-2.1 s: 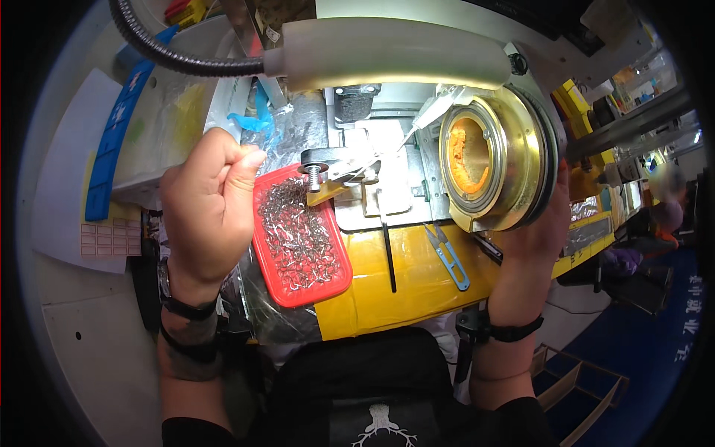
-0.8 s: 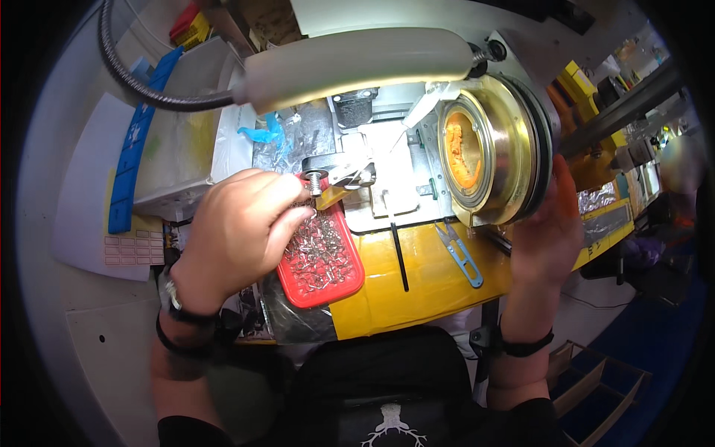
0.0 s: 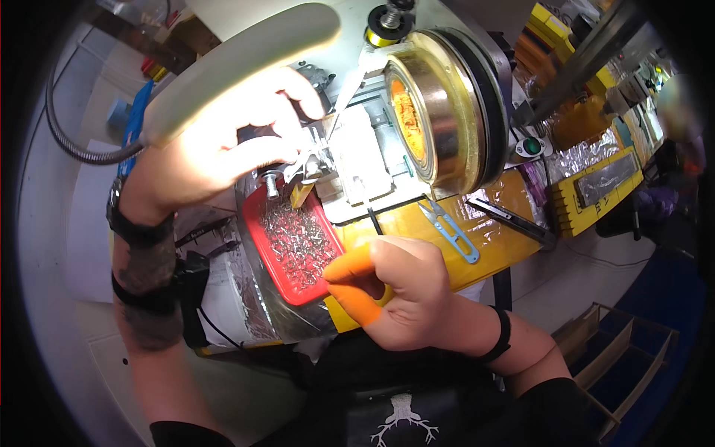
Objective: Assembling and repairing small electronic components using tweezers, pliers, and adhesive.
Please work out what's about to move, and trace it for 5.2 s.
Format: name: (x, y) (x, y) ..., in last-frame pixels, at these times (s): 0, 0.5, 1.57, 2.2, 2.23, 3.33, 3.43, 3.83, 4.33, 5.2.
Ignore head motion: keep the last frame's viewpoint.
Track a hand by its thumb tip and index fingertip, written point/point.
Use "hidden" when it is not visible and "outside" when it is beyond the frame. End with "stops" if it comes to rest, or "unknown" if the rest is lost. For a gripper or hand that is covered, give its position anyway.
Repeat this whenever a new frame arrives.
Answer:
thin black-handled pick tool: (375, 223) (375, 223) (375, 223) (375, 223) (375, 223) (375, 223) (375, 223) (375, 223) (375, 223) (399, 225)
left hand: (286, 147)/(286, 141) (312, 222)/(316, 222) (274, 194)/(265, 150) (288, 196)/(281, 144) (289, 193)/(284, 138) (286, 198)/(271, 112) (282, 170)/(279, 114) (251, 119)/(246, 106) (322, 125)/(320, 120) (320, 245)/(316, 240)
right hand: (335, 287)/(335, 277) (330, 181)/(328, 182) (327, 154)/(328, 158) (327, 151)/(329, 153) (328, 151)/(330, 154) (337, 157)/(334, 164) (340, 149)/(338, 155) (335, 123)/(331, 128) (333, 110)/(322, 98) (404, 248)/(391, 236)

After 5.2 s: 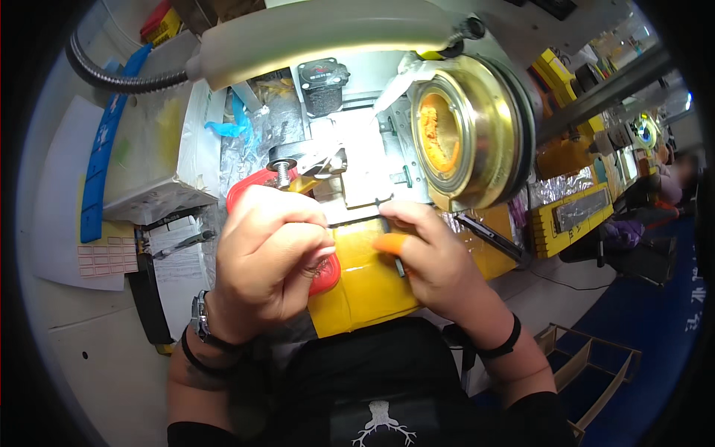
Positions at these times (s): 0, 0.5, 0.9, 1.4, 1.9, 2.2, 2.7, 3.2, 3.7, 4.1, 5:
blue thread snips: (441, 244) (441, 244) (441, 244) (441, 244) (441, 244) (441, 244) (441, 244) (441, 244) (441, 244) (441, 244) (476, 268)
thin black-handled pick tool: (389, 232) (410, 223) (400, 230) (390, 221) (396, 226) (416, 231) (397, 233) (373, 243) stops
left hand: (318, 244)/(319, 238) (327, 235)/(320, 233) (322, 232)/(316, 232) (327, 232)/(319, 232) (328, 239)/(320, 237) (331, 242)/(324, 241) (329, 238)/(322, 237) (317, 236)/(308, 238) (316, 247)/(308, 247) (223, 188)/(217, 200) (269, 193)/(258, 195)
right hand: (393, 255)/(383, 242) (391, 235)/(396, 214) (391, 234)/(388, 216) (383, 228)/(381, 211) (390, 249)/(391, 229) (420, 270)/(408, 259) (406, 271)/(393, 251) (475, 240)/(479, 203) (504, 239)/(513, 213) (482, 235)/(490, 217) (466, 264)/(474, 256)

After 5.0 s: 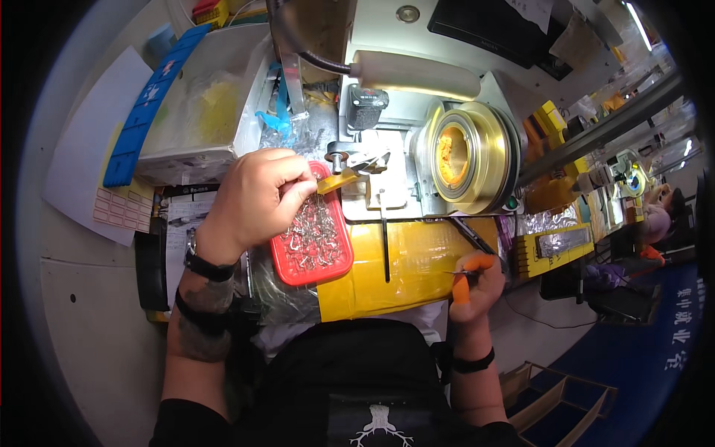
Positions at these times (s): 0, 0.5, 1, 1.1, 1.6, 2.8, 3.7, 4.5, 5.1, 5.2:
blue thread snips: (468, 273) (462, 266) (440, 257) (439, 256) (438, 257) (448, 268) (408, 244) (403, 199) (407, 209) (403, 203)
left hand: (308, 180)/(298, 180) (337, 172)/(347, 145) (324, 155)/(320, 163) (323, 153)/(320, 161) (321, 158)/(319, 162) (317, 165)/(316, 171) (328, 137)/(304, 149) (342, 95)/(345, 147) (309, 85)/(311, 138) (313, 84)/(319, 136)
right hand: (458, 272)/(466, 267) (452, 268)/(460, 264) (439, 261)/(451, 255) (438, 260)/(450, 255) (435, 262)/(448, 258) (438, 270)/(450, 265) (415, 249)/(390, 244) (406, 173)/(392, 199) (405, 180)/(390, 204) (399, 176)/(387, 198)

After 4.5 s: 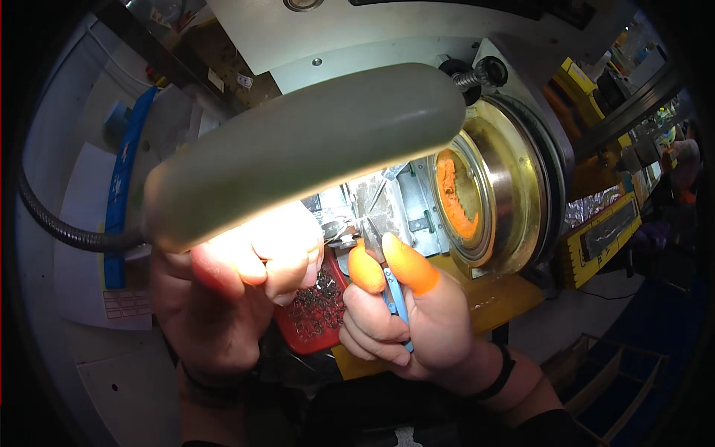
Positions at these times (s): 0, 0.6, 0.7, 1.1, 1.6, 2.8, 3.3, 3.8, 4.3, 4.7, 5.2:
blue thread snips: (390, 282) (404, 292) (398, 284) (397, 282) (434, 349) (475, 287) stops
small metal hook with line: hidden hidden hidden hidden hidden hidden hidden (356, 216) (367, 235) (377, 251) (390, 274)
left hand: (181, 270)/(254, 296) (166, 235)/(220, 278) (160, 245)/(224, 278) (168, 251)/(233, 293) (106, 204)/(135, 217) (95, 155)/(97, 132) (234, 242)/(249, 251) (316, 248)/(307, 191) (347, 210)/(347, 114) (377, 253)/(396, 142) (364, 281)/(353, 273)
right hand: (394, 233)/(374, 286) (396, 239)/(375, 288) (387, 233)/(370, 281) (384, 229)/(371, 282) (436, 332)/(413, 338) (389, 346)/(381, 327) (374, 228)/(369, 210) (362, 206)/(362, 210) (382, 205)/(368, 213) (409, 261)/(396, 248) (406, 285)/(399, 268)

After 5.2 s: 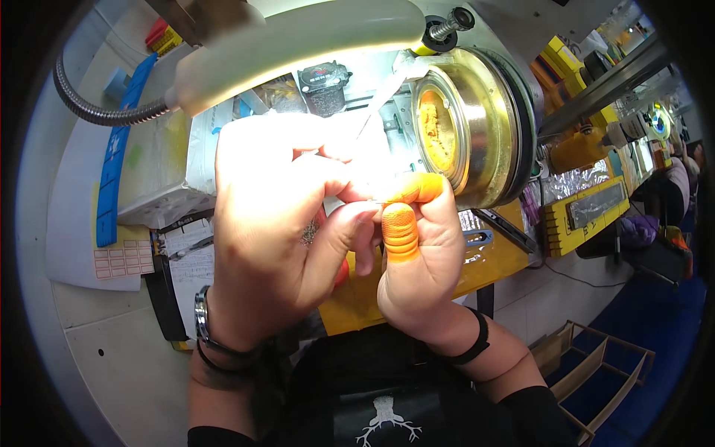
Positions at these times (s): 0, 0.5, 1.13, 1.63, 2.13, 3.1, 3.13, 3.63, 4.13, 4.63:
white glue bottle: hidden hidden (674, 168) (543, 174) (537, 158) (672, 176) (667, 167) hidden hidden hidden
black utility knife: (504, 229) (504, 229) (504, 229) (504, 229) (504, 229) (504, 229) (504, 229) (504, 229) (517, 246) (524, 266)
small metal hook with line: (377, 202) (387, 203) (398, 196) (396, 207) (403, 203) (378, 209) (379, 211) (389, 203) stops
left hand: (351, 210)/(341, 199) (367, 214)/(364, 209) (382, 205)/(382, 195) (368, 208)/(372, 206) (373, 210)/(379, 203) (364, 202)/(364, 199) (366, 201)/(366, 199) (365, 204)/(366, 204) (370, 201)/(367, 192) (373, 203)/(379, 184)
right hand: (392, 213)/(386, 198) (448, 273)/(440, 242) (687, 174)/(689, 160) (610, 199)/(545, 84) (583, 165)/(542, 84) (681, 175)/(679, 171) (678, 166)/(676, 163) (560, 203)/(574, 186) (547, 258)/(551, 241) (514, 270)/(520, 234)

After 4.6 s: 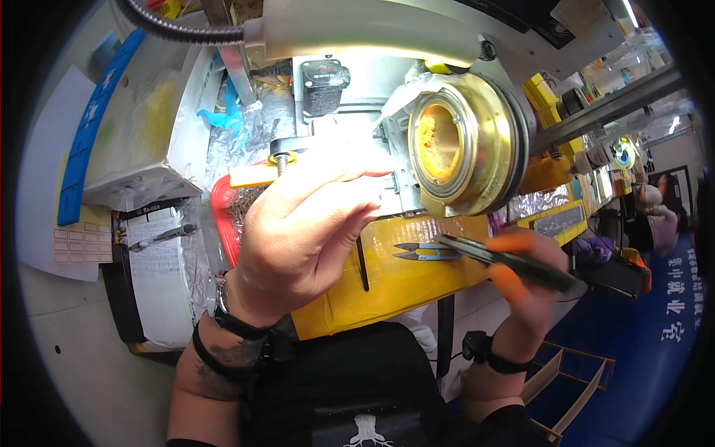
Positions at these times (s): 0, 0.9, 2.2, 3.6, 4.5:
black utility knife: (512, 264) (473, 266) (469, 235) (542, 259) hidden
left hand: (364, 204)/(376, 186) (367, 212)/(368, 205) (363, 208)/(371, 202) (508, 307)/(531, 263) (555, 284)/(612, 215)
right hand: (488, 276)/(493, 244) (454, 275)/(467, 248) (494, 247)/(498, 224) (580, 275)/(577, 268) unknown

